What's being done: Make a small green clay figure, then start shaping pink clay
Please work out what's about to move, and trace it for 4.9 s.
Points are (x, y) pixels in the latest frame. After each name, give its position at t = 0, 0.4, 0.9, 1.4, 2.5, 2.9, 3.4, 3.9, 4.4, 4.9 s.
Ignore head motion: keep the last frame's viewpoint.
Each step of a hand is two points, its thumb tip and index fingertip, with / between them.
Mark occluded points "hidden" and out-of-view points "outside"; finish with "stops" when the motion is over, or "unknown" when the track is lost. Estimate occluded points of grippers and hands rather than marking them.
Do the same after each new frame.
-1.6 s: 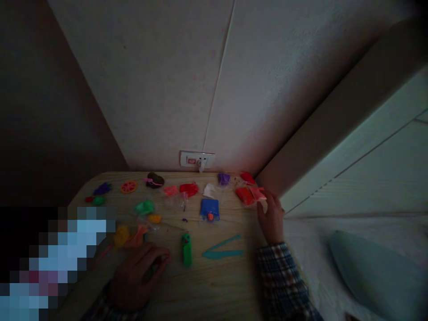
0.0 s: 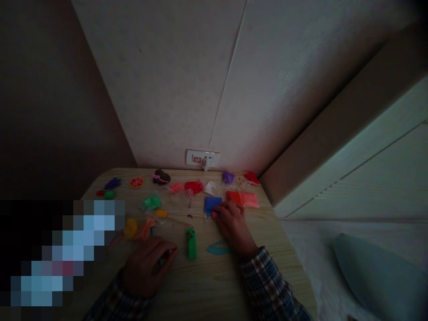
small pink clay ball: (215, 215) (217, 218) (179, 261) hidden hidden hidden hidden hidden hidden hidden
small yellow clay roll: (161, 213) (161, 213) (161, 213) (161, 213) (164, 211) (137, 191) (137, 196) stops
clear bag of pink clay: (177, 190) (177, 190) (177, 190) (177, 190) (177, 190) (177, 190) (177, 190) (177, 190) (180, 189) (186, 189)
left hand: (173, 251)/(176, 251) (173, 253)/(176, 253) (178, 266)/(185, 253) (167, 247)/(174, 251) unknown
right hand: (216, 216)/(212, 211) (216, 218)/(214, 220) (183, 260)/(171, 257) (199, 234)/(188, 228) (168, 213)/(169, 209) (143, 190)/(144, 189) (174, 192)/(170, 182) (184, 200)/(180, 187) (176, 195)/(175, 185) (181, 188)/(183, 180)

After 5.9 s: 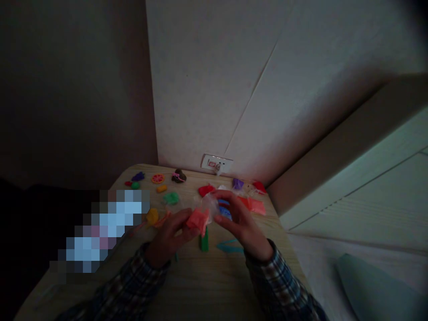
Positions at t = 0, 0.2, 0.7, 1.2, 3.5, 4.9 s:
clear bag of pink clay: (201, 217) (199, 222) (198, 224) (185, 209) hidden (192, 226)
teal plastic clay knife: (231, 249) (231, 249) (231, 249) (228, 249) (210, 241) hidden
left hand: (199, 227)/(201, 223) (193, 232)/(195, 219) (193, 228)/(191, 226) (190, 217)/(185, 218) unknown
right hand: (213, 217)/(213, 200) (215, 219)/(218, 219) (226, 219)/(228, 225) (240, 253)/(240, 251) (227, 242)/(227, 253) (211, 231)/(205, 226)

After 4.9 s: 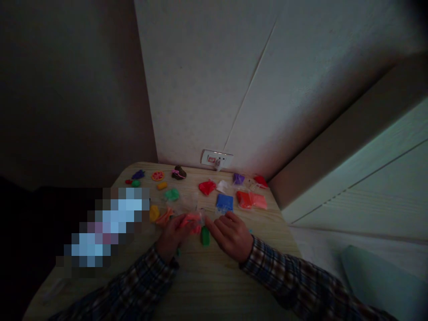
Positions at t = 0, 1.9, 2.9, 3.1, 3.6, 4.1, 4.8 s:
clear bag of pink clay: (193, 222) (204, 240) (202, 231) (205, 235) (203, 238) stops
soft pink clay lump: hidden hidden (258, 201) (257, 200) (258, 215) (237, 219) (230, 216)
right hand: (211, 225)/(205, 221) (206, 233)/(207, 231) (270, 202)/(261, 201) (267, 201)/(259, 202) (266, 207)/(255, 208) (240, 214)/(238, 214) (230, 215)/(232, 215)

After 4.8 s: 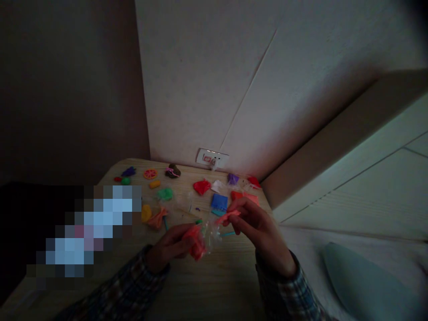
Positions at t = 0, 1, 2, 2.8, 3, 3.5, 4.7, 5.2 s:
clear bag of pink clay: (200, 240) (198, 235) (188, 222) (205, 240) (204, 237) (202, 229) (209, 255) (212, 267)
soft pink clay lump: (227, 217) (246, 211) hidden (197, 231) (192, 230) (188, 224) (194, 242) (198, 251)
left hand: (195, 237)/(199, 249) (193, 233)/(196, 242) (189, 213)/(196, 217) (204, 232)/(202, 247) (199, 232)/(199, 241) (194, 225)/(197, 229) (203, 246)/(196, 261) (207, 258)/(197, 274)
right hand: (228, 216)/(230, 216) (250, 206)/(247, 208) (193, 229)/(187, 230) (215, 230)/(222, 241) (214, 234)/(219, 240) (219, 228)/(222, 235) (220, 233)/(229, 251) (219, 236)/(232, 258)

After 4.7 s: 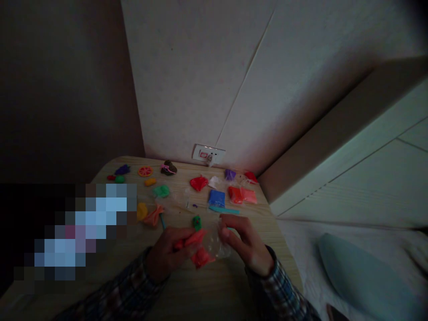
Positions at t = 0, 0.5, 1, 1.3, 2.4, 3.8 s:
clear bag of pink clay: (207, 251) (210, 262) (199, 234) (211, 191) (204, 186) (204, 186)
soft pink clay lump: (191, 239) (195, 247) (187, 224) (179, 218) (192, 228) (200, 223)
left hand: (200, 242)/(194, 257) (204, 254)/(195, 270) (195, 228)/(196, 234) (190, 219)/(194, 213) (191, 228)/(200, 211) (197, 235)/(196, 224)
right hand: (217, 229)/(226, 246) (216, 231)/(230, 252) (212, 233)/(214, 253) (220, 195)/(222, 211) (191, 237)/(189, 225) (206, 222)/(201, 221)

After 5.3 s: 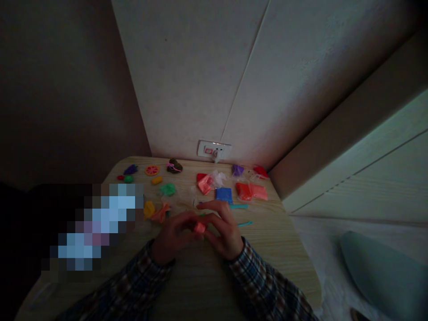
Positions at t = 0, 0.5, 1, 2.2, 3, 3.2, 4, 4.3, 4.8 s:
soft pink clay lump: (199, 229) (198, 228) (203, 244) (201, 224) (203, 226) (203, 227) (203, 236) (199, 230) (204, 229)
left hand: (203, 233)/(204, 226) (203, 229)/(199, 238) (210, 250)/(205, 257) (199, 225)/(197, 248) (200, 227)/(199, 241) (196, 232)/(200, 242) (207, 242)/(203, 246) (207, 235)/(197, 244) (207, 239)/(202, 242)
right hand: (199, 230)/(196, 224) (198, 250)/(201, 228) (202, 237)/(210, 251) (213, 213)/(212, 230) (201, 225)/(200, 242) (201, 226)/(200, 244) (206, 222)/(212, 241) (203, 226)/(204, 236) (202, 223)/(208, 237)

